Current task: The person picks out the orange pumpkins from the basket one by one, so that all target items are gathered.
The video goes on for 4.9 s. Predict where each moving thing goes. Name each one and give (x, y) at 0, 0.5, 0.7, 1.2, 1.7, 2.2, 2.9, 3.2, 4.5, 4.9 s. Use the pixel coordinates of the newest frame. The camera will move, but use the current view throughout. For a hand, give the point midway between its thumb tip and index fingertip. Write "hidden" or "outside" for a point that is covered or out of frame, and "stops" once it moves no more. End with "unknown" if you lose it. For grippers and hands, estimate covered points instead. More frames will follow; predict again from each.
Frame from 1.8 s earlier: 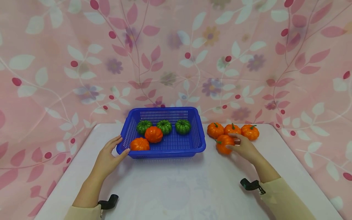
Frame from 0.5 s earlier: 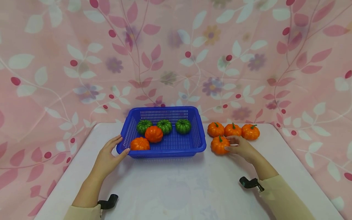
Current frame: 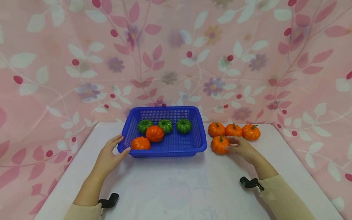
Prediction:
right hand: (224, 143) (224, 143) (225, 143) (229, 137) (213, 130) (186, 128) (157, 127) (154, 127) (153, 132) (153, 128)

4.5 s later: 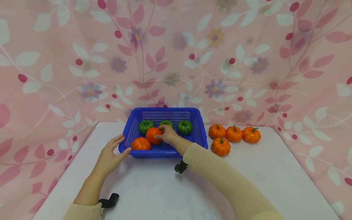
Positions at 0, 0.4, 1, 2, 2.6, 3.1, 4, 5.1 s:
orange toy pumpkin: (155, 136) (155, 132) (164, 126) (222, 128) (242, 140) (244, 144) (242, 149) (242, 149)
right hand: (154, 132) (154, 129) (164, 124) (224, 125) (241, 137) (243, 142) (244, 147) (243, 150)

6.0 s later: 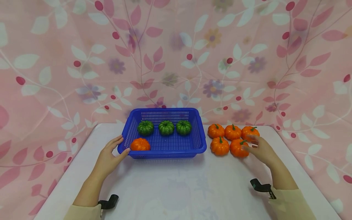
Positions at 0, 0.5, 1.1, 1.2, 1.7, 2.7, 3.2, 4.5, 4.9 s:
orange toy pumpkin: (140, 145) (140, 145) (140, 145) (140, 145) (140, 145) (140, 145) (140, 145) (154, 122) (181, 120)
right hand: (243, 141) (224, 133) (190, 132) (181, 134) (155, 137) (137, 140) (135, 143) (152, 117) (180, 116)

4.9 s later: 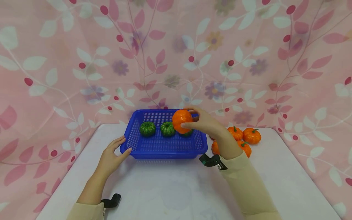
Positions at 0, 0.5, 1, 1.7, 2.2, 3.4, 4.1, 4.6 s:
orange toy pumpkin: (183, 121) (216, 128) (242, 133) (264, 143) (266, 148) (262, 152) stops
right hand: (181, 117) (215, 124) (241, 129) (264, 141) (269, 148) (266, 153) stops

